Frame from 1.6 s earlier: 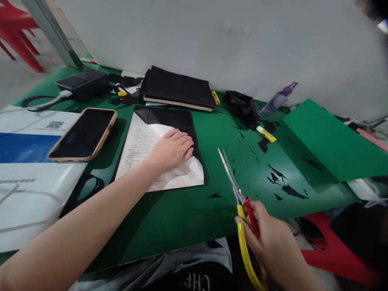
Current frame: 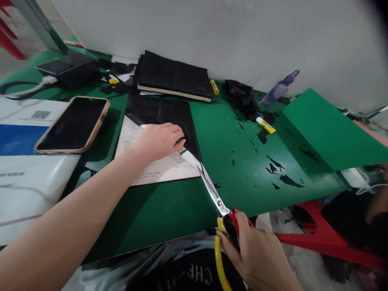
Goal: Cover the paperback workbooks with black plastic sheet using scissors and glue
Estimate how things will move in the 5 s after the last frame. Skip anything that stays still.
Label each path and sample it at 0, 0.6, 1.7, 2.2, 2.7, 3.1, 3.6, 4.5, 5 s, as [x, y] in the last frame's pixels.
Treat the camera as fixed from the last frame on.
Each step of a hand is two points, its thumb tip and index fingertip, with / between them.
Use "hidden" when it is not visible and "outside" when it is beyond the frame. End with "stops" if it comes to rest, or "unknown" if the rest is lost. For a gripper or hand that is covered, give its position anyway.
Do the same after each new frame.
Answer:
scissors with red and yellow handles: [222, 209] [224, 207] [221, 204] [220, 203] [221, 204] [221, 201] [220, 200] [221, 200] [226, 204]
right hand: [223, 229]/[233, 225] [226, 226]/[235, 222] [221, 223]/[231, 216] [221, 223]/[230, 215] [222, 223]/[232, 221] [222, 222]/[231, 214] [221, 222]/[231, 216] [222, 221]/[231, 211] [229, 228]/[238, 217]

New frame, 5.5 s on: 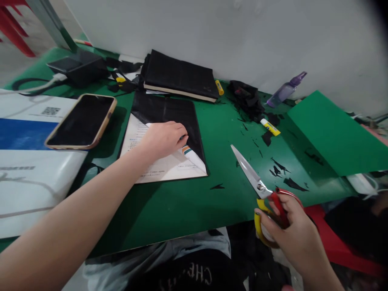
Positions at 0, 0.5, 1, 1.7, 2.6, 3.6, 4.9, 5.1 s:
scissors with red and yellow handles: [263, 191] [249, 185] [235, 194] [232, 188] [226, 181] [224, 182] [226, 183] [232, 180]
left hand: [187, 135]/[185, 135] [180, 130]/[178, 137] stops
right hand: [259, 209]/[267, 201] [242, 212]/[255, 192] [233, 211]/[246, 195] [229, 205]/[240, 192] [222, 195]/[233, 184] [222, 197]/[236, 194] [226, 197]/[242, 196] [230, 195]/[246, 195]

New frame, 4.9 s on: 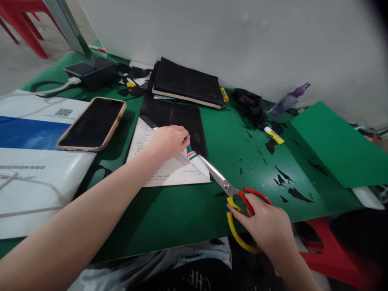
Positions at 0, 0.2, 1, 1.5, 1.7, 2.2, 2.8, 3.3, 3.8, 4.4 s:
scissors with red and yellow handles: [230, 190] [236, 188] [222, 147] [223, 131] [235, 124] [233, 129] stops
left hand: [187, 136]/[184, 142] [187, 136]/[183, 143] [188, 136]/[183, 142] [187, 135]/[183, 141] [188, 135]/[185, 141] [187, 132]/[190, 134] [131, 110]/[138, 117] [130, 149]/[118, 134] [132, 173]/[133, 152] [157, 206]/[155, 172]
right hand: [231, 205]/[247, 205] [235, 203]/[251, 204] [214, 162]/[219, 155] [222, 143]/[224, 138] [236, 133]/[239, 127] [233, 136]/[240, 127] [218, 150]/[217, 145] [192, 179]/[191, 179] [189, 188]/[186, 186] [197, 185]/[193, 182]

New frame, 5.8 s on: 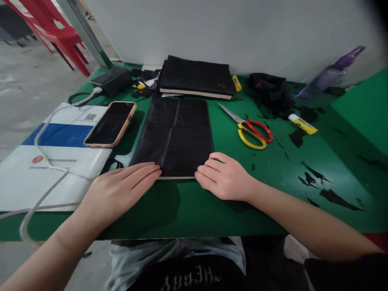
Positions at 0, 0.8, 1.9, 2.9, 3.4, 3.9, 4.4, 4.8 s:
left hand: [146, 183]/[163, 176] [129, 185]/[142, 177] [141, 183]/[144, 169] [198, 176]/[199, 176] [193, 177]/[197, 176] [165, 177]/[177, 175] [156, 179]/[169, 174] [171, 181]/[174, 162]
right hand: [200, 178]/[199, 178] [202, 173]/[197, 179] [203, 190]/[199, 175] [210, 178]/[207, 173] [205, 177]/[203, 173] [204, 178]/[204, 178] [247, 134]/[251, 128] [251, 134]/[253, 132]

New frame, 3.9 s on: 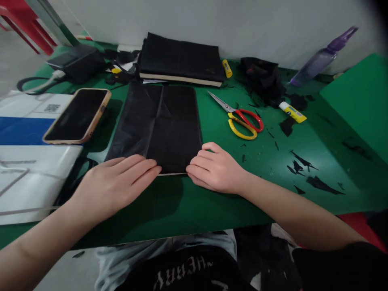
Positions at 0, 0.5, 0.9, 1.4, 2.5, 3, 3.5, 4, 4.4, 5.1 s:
scissors with red and yellow handles: [233, 112] [231, 111] [232, 111] [235, 88] [235, 102] [255, 134] [239, 151] [232, 153] stops
thin workbook with black plastic cover: [158, 128] [159, 128] [159, 128] [159, 128] [159, 120] [158, 115] stops
left hand: [146, 175]/[161, 172] [137, 177]/[151, 171] [155, 178]/[157, 157] [155, 174]/[174, 174] [151, 162]/[166, 158] [139, 154]/[144, 147] [136, 151]/[140, 143] stops
right hand: [191, 173]/[191, 173] [238, 124]/[241, 117] [241, 123]/[244, 121] [246, 113]/[248, 102] [223, 133]/[236, 117] [244, 145]/[265, 126] [241, 159]/[258, 134] [237, 159]/[245, 141] [236, 160]/[241, 141] [237, 157]/[243, 145]

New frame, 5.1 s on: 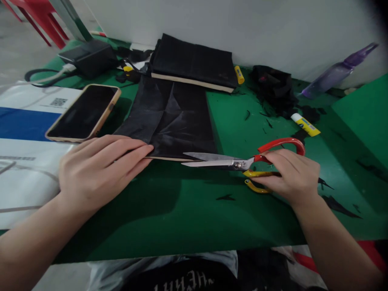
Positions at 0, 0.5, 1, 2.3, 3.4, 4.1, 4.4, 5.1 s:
scissors with red and yellow handles: [244, 165] [244, 165] [244, 164] [251, 159] [246, 170] [250, 166] [246, 166] [244, 166]

